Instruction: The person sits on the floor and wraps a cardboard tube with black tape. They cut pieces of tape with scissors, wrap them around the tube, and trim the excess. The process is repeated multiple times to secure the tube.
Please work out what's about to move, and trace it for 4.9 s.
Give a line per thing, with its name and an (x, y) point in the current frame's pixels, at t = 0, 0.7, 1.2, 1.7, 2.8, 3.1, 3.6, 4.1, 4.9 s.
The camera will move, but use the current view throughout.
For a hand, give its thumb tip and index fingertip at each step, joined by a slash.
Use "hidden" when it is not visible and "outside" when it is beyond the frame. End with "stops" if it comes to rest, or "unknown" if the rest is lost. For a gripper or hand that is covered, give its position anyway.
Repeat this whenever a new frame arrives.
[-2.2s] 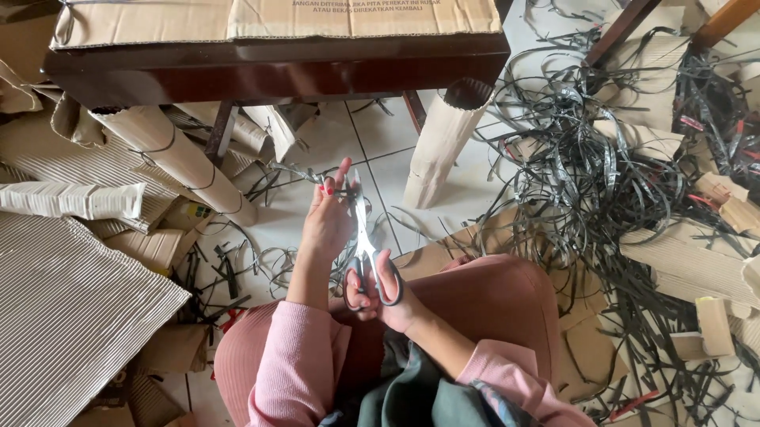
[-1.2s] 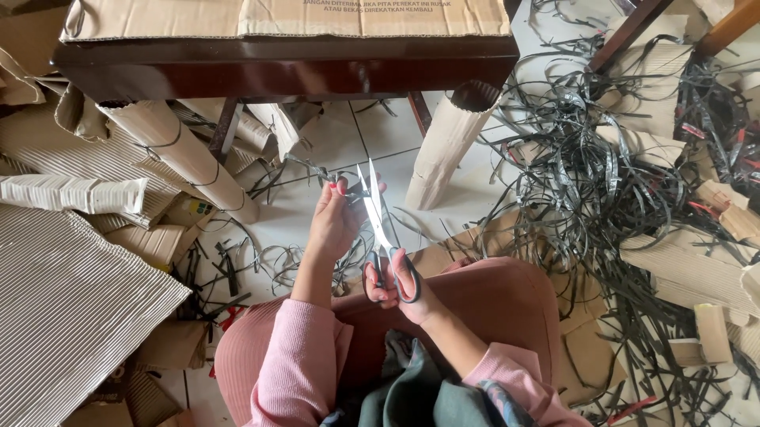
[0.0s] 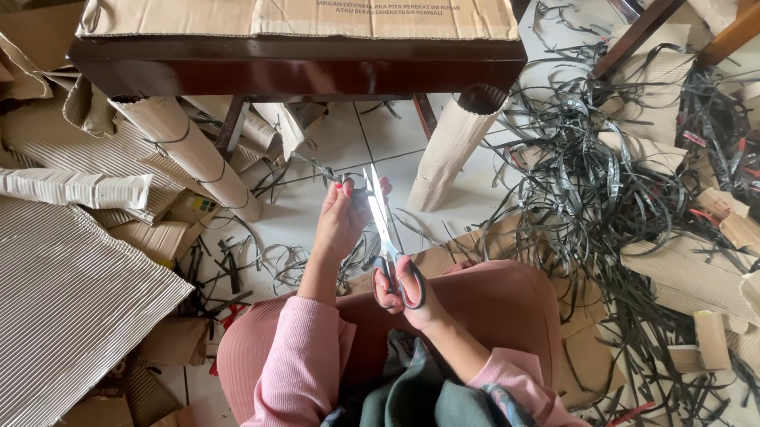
black-handled scissors: (387, 247) (395, 199) (433, 151) (556, 167) (523, 198) (463, 222) (390, 216) (404, 198) (383, 273)
bunch of black tape strips: (337, 180) (355, 186) (381, 193) (370, 204) (344, 195) (333, 197) (344, 212) (355, 221) (333, 190)
left hand: (341, 182)/(350, 191) (354, 186)/(363, 199) (385, 197)/(390, 216) (370, 207)/(373, 230) (338, 189)/(349, 196) (324, 186)/(334, 192) (342, 201)/(347, 214) (358, 207)/(362, 219) (326, 183)/(333, 184)
right hand: (410, 250)/(381, 283) (385, 211)/(392, 210) (415, 171)/(421, 164) (508, 184)/(513, 188) (481, 209)/(483, 215) (431, 236)/(436, 228) (387, 225)/(389, 219) (382, 212)/(395, 215) (407, 277)/(376, 325)

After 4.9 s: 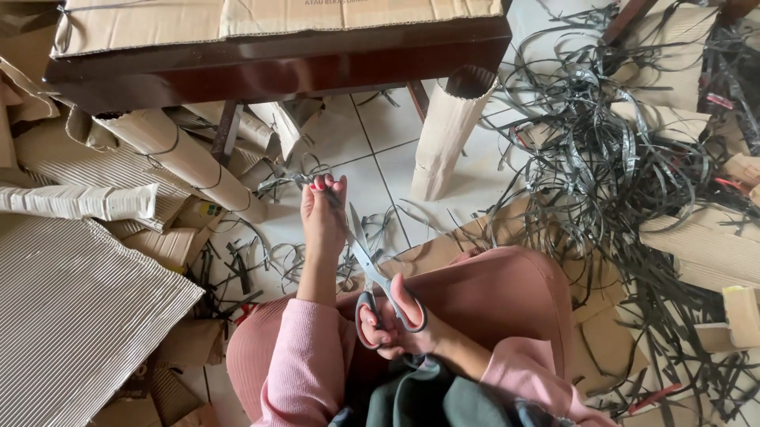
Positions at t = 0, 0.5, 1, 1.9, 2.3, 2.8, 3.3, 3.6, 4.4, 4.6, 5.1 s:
black-handled scissors: (372, 274) (395, 254) (371, 260) (345, 252) (344, 271) (334, 254) stops
bunch of black tape strips: (325, 190) (320, 190) (308, 194) (323, 186) (335, 187) (366, 196) (364, 183) (337, 194) (331, 199) stops
black tape strip: hidden hidden hidden hidden hidden hidden (400, 193) (410, 198) (422, 219) (427, 218) (473, 186)
left hand: (317, 184)/(324, 184) (303, 187)/(316, 188) (287, 186)/(301, 187) (306, 176)/(321, 181) (321, 177)/(335, 181) (355, 185)/(368, 193) (361, 184)/(373, 191) (360, 203)/(333, 187) (414, 223)/(419, 195) (410, 218)/(412, 216) (421, 204)/(416, 169)
right hand: (403, 274)/(375, 323) (396, 241)/(393, 276) (386, 279)/(395, 282) (381, 284)/(386, 284) (382, 297)/(384, 294) (372, 250)/(372, 247) (401, 192)/(396, 198) (416, 195)/(413, 210) (425, 218)/(420, 229) (436, 221)/(432, 221) (470, 188)/(467, 183)

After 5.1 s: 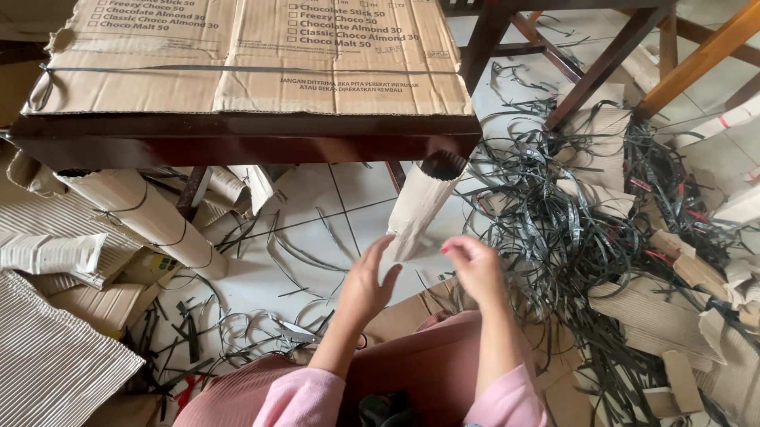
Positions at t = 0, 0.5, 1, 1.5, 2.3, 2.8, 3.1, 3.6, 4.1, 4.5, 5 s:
black tape strip: (446, 251) (533, 234) (538, 173) (466, 198) (415, 195) (379, 200) (388, 199) (382, 192) (405, 201) (424, 188) (428, 195)
left hand: (398, 267)/(394, 233) (418, 256)/(410, 209) (416, 256)/(410, 209) (414, 256)/(410, 208) (391, 187)/(380, 148) (364, 205)/(375, 207) (369, 201)/(381, 209) (359, 198)/(370, 213) (385, 229)/(396, 231) (428, 222)/(434, 227) (427, 218)/(435, 225)
right hand: (444, 252)/(441, 248) (532, 239)/(534, 235) (537, 174)/(538, 179) (462, 202)/(458, 199) (419, 202)/(434, 193) (414, 198)/(432, 193) (408, 194)/(430, 192) (402, 183)/(435, 192) (408, 175)/(436, 189) (421, 194)/(444, 188) (430, 216)/(442, 180)

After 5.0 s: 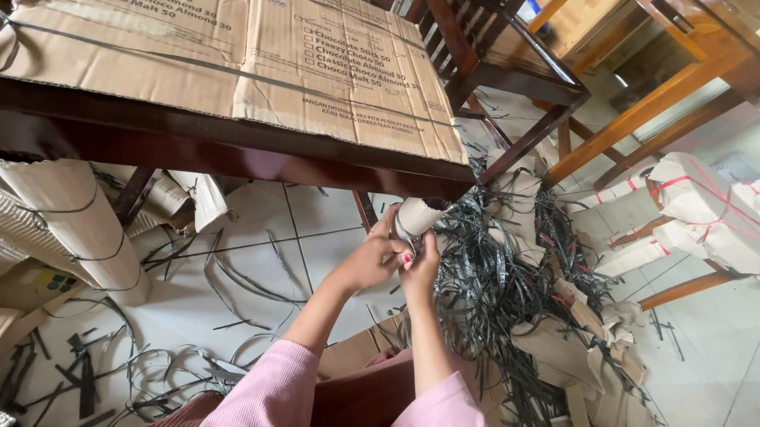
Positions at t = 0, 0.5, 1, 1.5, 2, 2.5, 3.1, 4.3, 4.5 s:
black tape strip: (404, 234) (420, 256) (422, 246) (414, 247) (406, 234) (407, 236) (414, 233) (407, 226) (413, 227)
left hand: (411, 257)/(418, 264) (413, 263)/(418, 263) (404, 252)/(419, 252) (410, 247)/(408, 242) (400, 238)/(403, 219) (412, 246)/(408, 244) (380, 220)/(382, 226) (369, 213)/(372, 214) (399, 235)/(398, 226)
right hand: (396, 254)/(413, 221) (423, 271)/(415, 271) (415, 269)/(414, 272) (418, 251)/(422, 249) (414, 247)/(406, 247) (416, 250)/(407, 253) (446, 239)/(440, 242) (430, 237)/(429, 247) (427, 237)/(426, 246)

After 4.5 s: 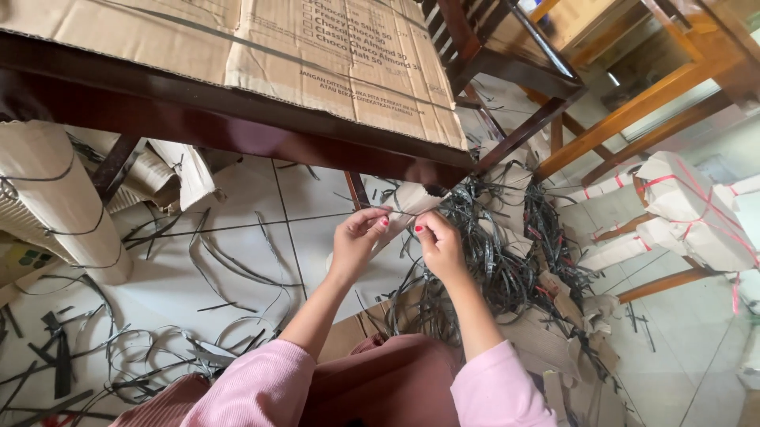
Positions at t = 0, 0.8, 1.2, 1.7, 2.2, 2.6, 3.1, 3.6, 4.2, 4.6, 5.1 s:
black tape strip: (403, 212) (413, 224) (407, 223) (408, 213) (402, 218) (401, 213) (404, 217) (401, 217) (407, 217) (401, 249) (386, 221)
left hand: (389, 220)/(388, 210) (405, 226)/(408, 221) (407, 224)/(406, 224) (399, 217)/(399, 195) (403, 226)/(387, 211) (402, 227)/(401, 224) (403, 226)/(403, 226) (396, 219)/(402, 227) (384, 208)/(395, 219) (400, 250)/(393, 236) (374, 241)/(372, 238)
right hand: (417, 222)/(415, 231) (410, 244)/(411, 254) (397, 234)/(410, 220) (417, 226)/(407, 225) (412, 225)/(408, 222) (404, 232)/(403, 228) (408, 232)/(406, 231) (406, 230)/(406, 227) (421, 218)/(426, 214) (400, 259)/(402, 256) (320, 306)/(317, 302)

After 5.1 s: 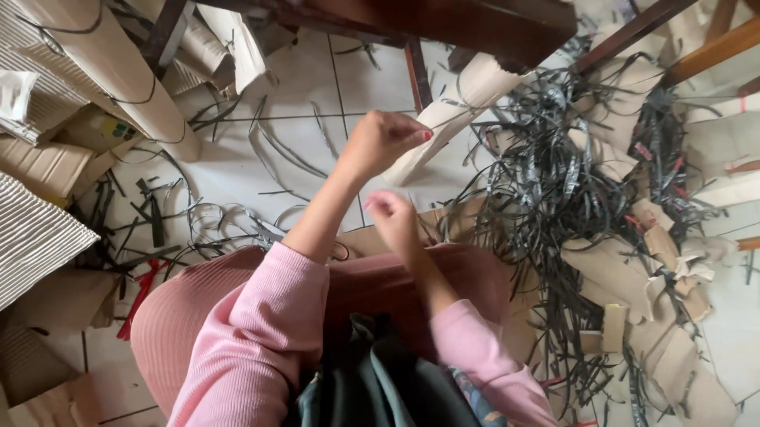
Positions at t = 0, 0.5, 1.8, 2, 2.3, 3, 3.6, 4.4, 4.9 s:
black-handled scissors: (332, 249) (351, 238) (468, 149) (468, 148) (426, 195) (402, 231) (390, 229) stops
black tape strip: (449, 114) (451, 110) (451, 109) (462, 97) stops
black tape strip: hidden hidden hidden hidden hidden (334, 185) (367, 173) (406, 191) (404, 193)
left hand: (429, 135)/(429, 131) (420, 132)/(421, 125) (413, 133)/(418, 123) (409, 133)/(415, 124) (394, 136)/(400, 131) (336, 218)/(347, 208) (378, 188)/(377, 173) (414, 195)/(412, 182) (408, 184)/(404, 182)
right hand: (369, 203)/(366, 199) (361, 235)/(363, 233) (483, 177)/(463, 183) (484, 179)/(466, 191) (419, 206)/(423, 213) (395, 236)/(407, 234) (392, 250)/(401, 240) (409, 203)/(408, 204) (400, 209)/(397, 202)

